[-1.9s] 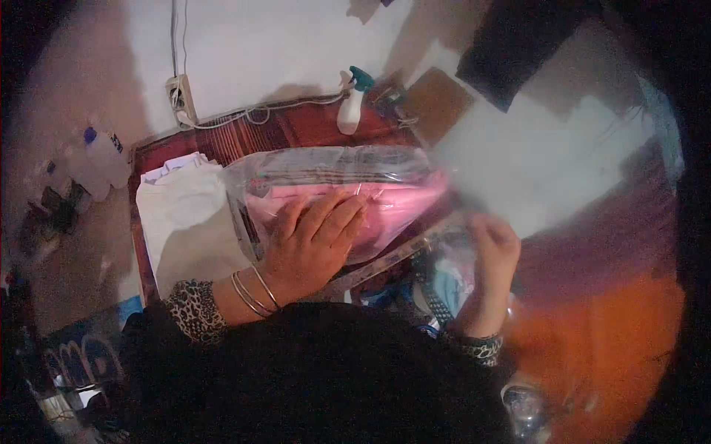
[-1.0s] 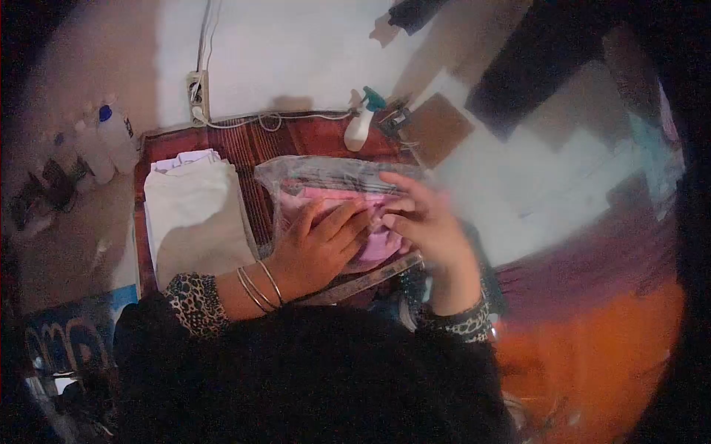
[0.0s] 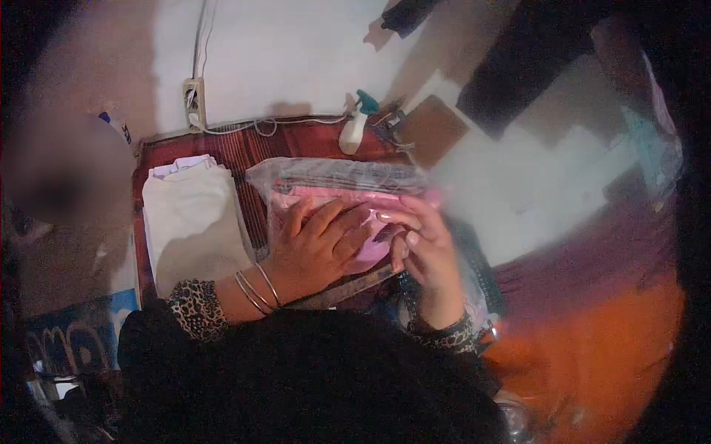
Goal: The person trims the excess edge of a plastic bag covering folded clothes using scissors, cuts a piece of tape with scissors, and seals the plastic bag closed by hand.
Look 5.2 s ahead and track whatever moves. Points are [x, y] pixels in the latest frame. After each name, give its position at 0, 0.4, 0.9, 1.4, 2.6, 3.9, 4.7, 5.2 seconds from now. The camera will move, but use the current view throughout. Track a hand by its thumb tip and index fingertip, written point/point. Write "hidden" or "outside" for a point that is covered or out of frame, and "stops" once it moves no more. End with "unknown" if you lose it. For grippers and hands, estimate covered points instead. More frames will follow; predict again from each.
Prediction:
clear plastic bag of folded pink and grey clothes: [339, 208] [336, 207] [337, 209] [339, 207] [341, 206] [358, 210] [387, 208] [402, 206]
left hand: [360, 261]/[368, 225] [352, 255]/[363, 223] [347, 251]/[360, 221] [342, 252]/[356, 222] [334, 242]/[342, 219] [377, 216]/[379, 172] [455, 201]/[453, 179] [456, 189]/[456, 178]
right hand: [407, 236]/[401, 195] [398, 241]/[395, 210] [386, 239]/[387, 216] [448, 217]/[448, 218] [376, 220]/[375, 222] [387, 217]/[431, 178] [463, 185]/[457, 180] [462, 176]/[464, 165]

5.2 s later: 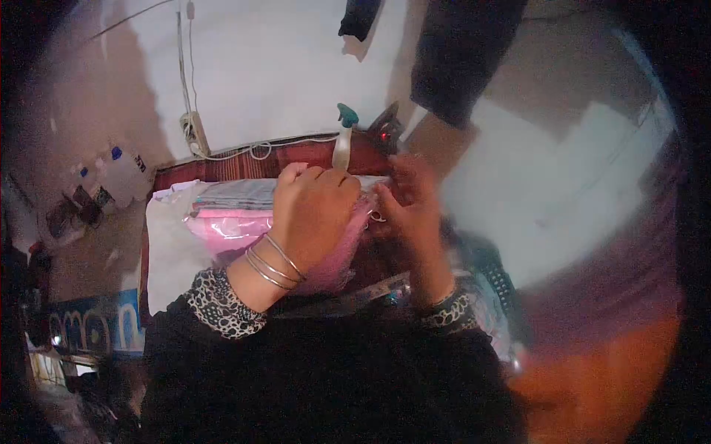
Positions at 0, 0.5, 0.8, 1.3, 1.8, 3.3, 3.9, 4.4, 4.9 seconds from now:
clear plastic bag of folded pink and grey clothes: [283, 225] [274, 227] [275, 234] [272, 232] [258, 226] [266, 222] [289, 232] [297, 233] [275, 226]
left hand: [348, 203]/[348, 189] [327, 253]/[338, 224] [338, 259]/[352, 223] [334, 252]/[348, 224] [312, 257]/[323, 223] [312, 231]/[319, 199] [310, 234]/[315, 210] [306, 231]/[315, 203] [303, 232]/[308, 203]
right hand: [385, 185]/[390, 171] [389, 214]/[386, 194] [350, 234]/[350, 214] [353, 233]/[358, 210] [342, 225]/[354, 191] [334, 239]/[333, 200] [466, 261]/[464, 259] [413, 288]/[401, 279] [416, 293]/[420, 292]

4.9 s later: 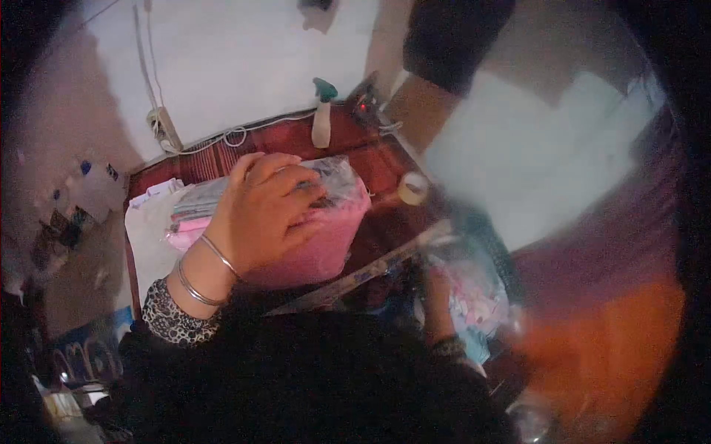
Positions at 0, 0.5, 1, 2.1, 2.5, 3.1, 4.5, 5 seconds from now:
clear plastic bag of folded pink and grey clothes: [278, 220] [261, 219] [257, 216] [258, 218] [260, 218] [255, 220] [260, 226] [258, 229]
left hand: [310, 221]/[312, 189] [303, 239]/[309, 192] [309, 246]/[317, 189] [305, 243]/[312, 193] [306, 244]/[313, 192] [304, 245]/[312, 193] [289, 241]/[306, 224] [289, 248]/[304, 232]
right hand: [420, 267]/[423, 265] [371, 274]/[357, 256] [337, 179]/[339, 177] [330, 182]/[339, 174] [328, 185]/[341, 175] [342, 192]/[330, 176] [351, 225]/[337, 204] [346, 234]/[329, 212]

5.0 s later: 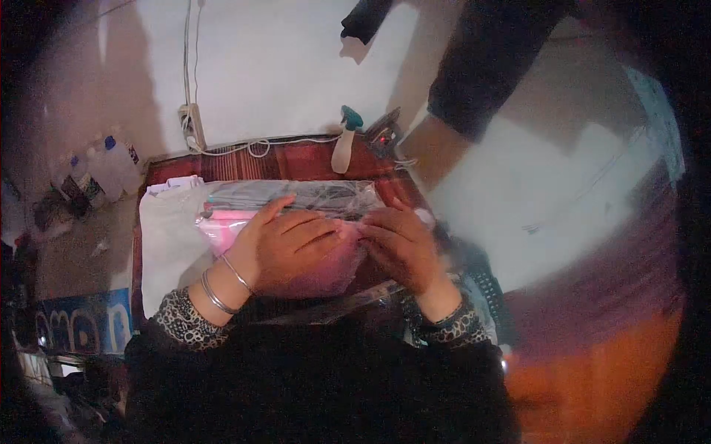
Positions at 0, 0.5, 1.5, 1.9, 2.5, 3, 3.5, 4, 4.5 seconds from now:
clear plastic bag of folded pink and grey clothes: [292, 231] [291, 231] [316, 233] [300, 228] [280, 228] [285, 228] [277, 230] stops
left hand: [318, 253]/[335, 239] [308, 256]/[322, 247] [293, 253]/[312, 238] [304, 255]/[322, 241] [314, 266]/[329, 250] [321, 270]/[331, 254] [323, 266]/[332, 247] stops
right hand: [370, 248]/[360, 225] [370, 245]/[371, 216] [400, 301]/[409, 292] [447, 290]/[449, 287] [358, 247]/[364, 244] [382, 231]/[390, 233] [379, 228]/[391, 224] [368, 230]/[384, 219] [369, 226]/[383, 222]

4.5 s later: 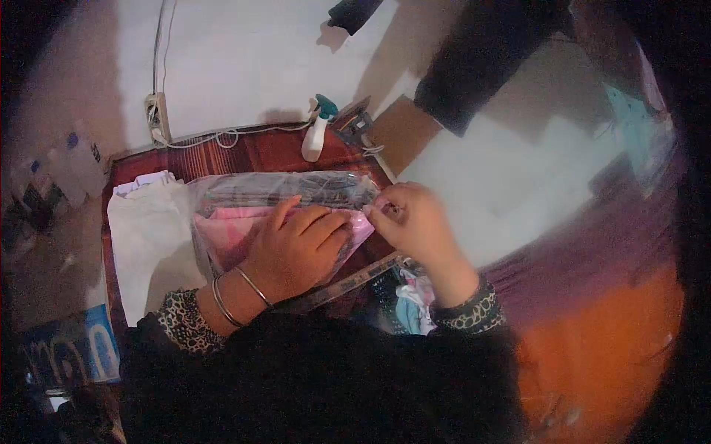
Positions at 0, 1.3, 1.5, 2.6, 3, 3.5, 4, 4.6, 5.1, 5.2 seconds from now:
clear plastic bag of folded pink and grey clothes: [284, 218] [286, 219] [288, 218] [290, 218] [292, 219] [300, 229] [294, 232] [299, 238] [305, 263] [304, 268]
left hand: [338, 246]/[344, 232] [338, 249]/[344, 233] [338, 250]/[346, 231] [334, 251]/[344, 230] [313, 254]/[324, 234] [240, 248]/[230, 212] [189, 257]/[167, 222] [201, 224]/[210, 224] [214, 255]/[218, 228] [223, 266]/[232, 233]
right hand: [372, 212]/[383, 207] [375, 209]/[387, 205] [378, 205]/[389, 205] [377, 200]/[385, 196] [383, 199]/[396, 170] [373, 238]/[372, 207] [385, 208]/[376, 178] [416, 235]/[420, 211] [289, 294]/[279, 265] [285, 291]/[277, 263]

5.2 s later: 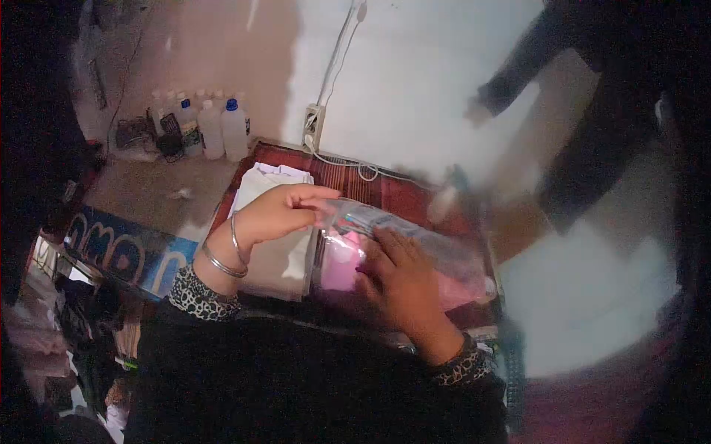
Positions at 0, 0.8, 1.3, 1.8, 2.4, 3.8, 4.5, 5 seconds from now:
clear plastic bag of folded pink and grey clothes: [394, 261] [411, 271] [426, 264] [437, 260] [426, 234] [413, 177] [422, 198] [450, 213]
left hand: [314, 218]/[338, 196] [350, 208]/[350, 189] [344, 203]/[354, 181] [355, 209]/[360, 189] [372, 211]/[372, 197] [347, 162]/[350, 149] [348, 211]/[360, 200] [356, 236]/[382, 193]
right hand: [363, 278]/[368, 240] [375, 261]/[379, 235] [357, 218]/[377, 209] [386, 266]/[383, 233] [371, 255]/[368, 209] [377, 158]/[365, 145] [421, 217]/[403, 198] [558, 202]/[558, 178]

